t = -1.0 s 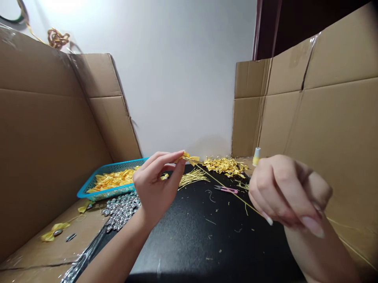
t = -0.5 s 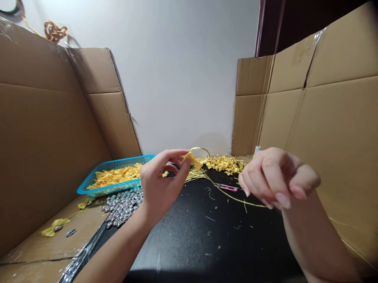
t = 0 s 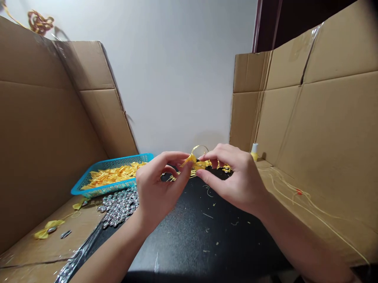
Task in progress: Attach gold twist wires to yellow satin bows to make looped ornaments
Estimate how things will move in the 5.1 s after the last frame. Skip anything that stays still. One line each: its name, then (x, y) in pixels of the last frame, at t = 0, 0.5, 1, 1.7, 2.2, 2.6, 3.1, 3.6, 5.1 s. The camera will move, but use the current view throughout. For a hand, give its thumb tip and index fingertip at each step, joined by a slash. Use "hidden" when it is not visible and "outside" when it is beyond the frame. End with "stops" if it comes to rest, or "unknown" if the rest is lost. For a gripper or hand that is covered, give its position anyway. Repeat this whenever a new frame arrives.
thin yellow thread with needle: (234, 209) (240, 226) (185, 188) (179, 191) (204, 210) (183, 191) (201, 203) (192, 193) (190, 192)
left hand: (190, 165)/(189, 160) (190, 165)/(189, 161) (188, 161)/(188, 159) (187, 161)/(182, 154) (186, 160)/(181, 177) (189, 165)/(190, 166) (184, 161)/(184, 177) stops
right hand: (198, 171)/(200, 165) (196, 169)/(203, 165) (201, 163)/(203, 163) (202, 162)/(202, 166) (207, 163)/(214, 164) (197, 162)/(203, 173) (198, 160)/(201, 174) (204, 157)/(206, 170) (200, 159)/(203, 165)

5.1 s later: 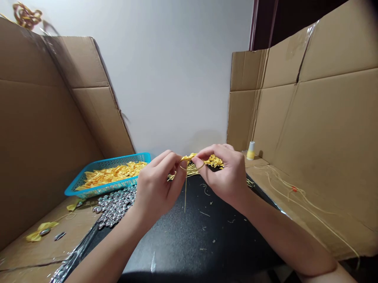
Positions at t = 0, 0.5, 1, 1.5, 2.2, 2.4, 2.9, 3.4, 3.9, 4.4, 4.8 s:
thin yellow thread with needle: (185, 191) (199, 202) (193, 194) (190, 199) (192, 199) (185, 198) (191, 195) (190, 192) (191, 201) (191, 191) (189, 198)
left hand: (183, 165)/(181, 176) (184, 166)/(185, 175) (182, 164)/(182, 172) (178, 156)/(179, 169) (179, 156)/(183, 168) (178, 156)/(180, 168) (179, 156)/(181, 169) (183, 159)/(182, 159) (181, 156)/(181, 162) (181, 157)/(181, 163) (183, 159)/(183, 166)
right hand: (195, 158)/(198, 163) (195, 158)/(198, 160) (194, 155)/(197, 157) (196, 152)/(195, 159) (199, 152)/(202, 166) (201, 151)/(204, 165) (205, 150)/(206, 163) (198, 154)/(200, 165) (200, 156)/(201, 166) stops

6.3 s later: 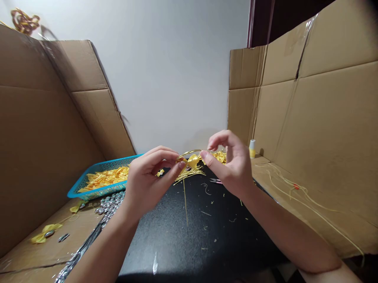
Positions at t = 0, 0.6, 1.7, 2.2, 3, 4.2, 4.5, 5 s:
yellow satin bow with gold wire loop: (190, 162) (190, 158) (189, 156) (187, 156) (188, 156) (189, 157) (188, 157) (177, 163)
thin yellow thread with needle: (185, 200) (191, 194) (186, 196) (187, 197) (187, 197) (187, 197) (193, 199) (176, 192)
left hand: (183, 164)/(184, 164) (184, 167)/(189, 168) (183, 166)/(185, 168) (183, 164)/(180, 163) (183, 164)/(179, 162) (180, 166)/(180, 164) (181, 164)/(182, 162) (174, 167)/(173, 166)
right hand: (204, 153)/(208, 151) (193, 158)/(195, 160) (195, 152)/(198, 155) (193, 159)/(193, 155) (194, 153)/(194, 156) (183, 167)/(190, 168) (182, 166)/(182, 169) (224, 184)/(226, 178)

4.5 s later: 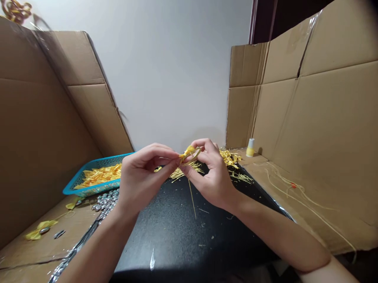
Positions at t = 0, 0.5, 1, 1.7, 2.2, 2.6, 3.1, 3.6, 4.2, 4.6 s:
yellow satin bow with gold wire loop: (187, 154) (176, 161) (183, 145) (187, 151) stops
pink thread snips: hidden (221, 180) (221, 163) (202, 151) (202, 151) (200, 151) stops
thin yellow thread with needle: (192, 197) (175, 189) (190, 179) (190, 180) (182, 183) (191, 182) (182, 183) (191, 182) (190, 182) (186, 181)
left hand: (180, 162)/(182, 160) (173, 165)/(172, 164) (177, 148)/(177, 144) (184, 154)/(182, 149) stops
right hand: (181, 164)/(181, 167) (223, 182)/(224, 176) (220, 164)/(219, 164) (206, 155)/(205, 149) (206, 156)/(205, 150) (205, 155)/(205, 151) (204, 155)/(206, 152) (205, 156)/(207, 153) (203, 156)/(205, 152) (202, 156)/(204, 153)

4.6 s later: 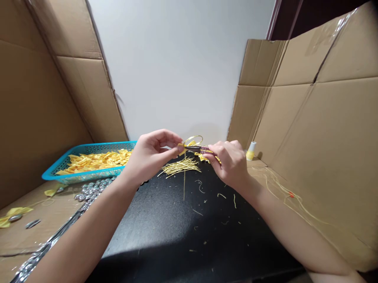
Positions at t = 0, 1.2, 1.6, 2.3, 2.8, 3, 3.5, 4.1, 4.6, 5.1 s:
yellow satin bow with gold wire loop: (188, 145) (188, 146) (188, 146) (189, 147) (191, 150) (191, 151) (192, 150) (191, 153) stops
pink thread snips: (201, 149) (200, 150) (200, 150) (203, 166) (201, 166) (201, 168) (209, 169) (205, 154) stops
thin yellow thread with needle: (184, 181) (185, 179) (185, 180) (185, 179) (192, 182) (191, 184) (192, 190) (186, 193) (186, 186) (190, 192)
left hand: (185, 149)/(182, 146) (185, 149)/(182, 147) (185, 149)/(183, 146) (185, 151)/(184, 149) (188, 153)/(188, 152) (185, 153)/(186, 152) (184, 155)/(187, 153) (189, 157)/(187, 155) stops
right hand: (205, 155)/(207, 151) (204, 154)/(206, 151) (204, 155)/(205, 153) (186, 166)/(191, 160) (192, 161)/(192, 165) (193, 165)/(194, 169) (199, 174)/(201, 165) (203, 159)/(209, 149) stops

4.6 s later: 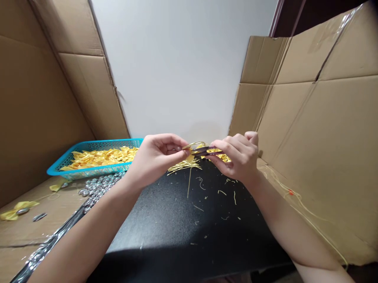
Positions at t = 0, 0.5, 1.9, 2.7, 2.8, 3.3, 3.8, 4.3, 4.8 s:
yellow satin bow with gold wire loop: (193, 150) (194, 150) (192, 150) (193, 150) (193, 150) (193, 150) (192, 147) (196, 150) (206, 163)
pink thread snips: (207, 151) (207, 152) (204, 151) (204, 151) (204, 151) (204, 152) (203, 163) (197, 176) (204, 180)
thin yellow thread with needle: (190, 181) (193, 187) (189, 184) (189, 183) (190, 184) (191, 207) stops
left hand: (192, 152)/(190, 152) (192, 152)/(191, 151) (191, 152)/(189, 149) (191, 152)/(189, 149) (191, 152)/(190, 149) (191, 151)/(190, 149) (187, 148)/(186, 145) (189, 155)/(188, 146) (201, 165)/(198, 154)
right hand: (206, 155)/(212, 147) (206, 155)/(211, 149) (203, 153)/(208, 148) (202, 153)/(208, 149) (202, 153)/(208, 149) (203, 154)/(207, 151) (201, 164)/(203, 165) (196, 179)/(196, 178) (220, 147)/(203, 144)

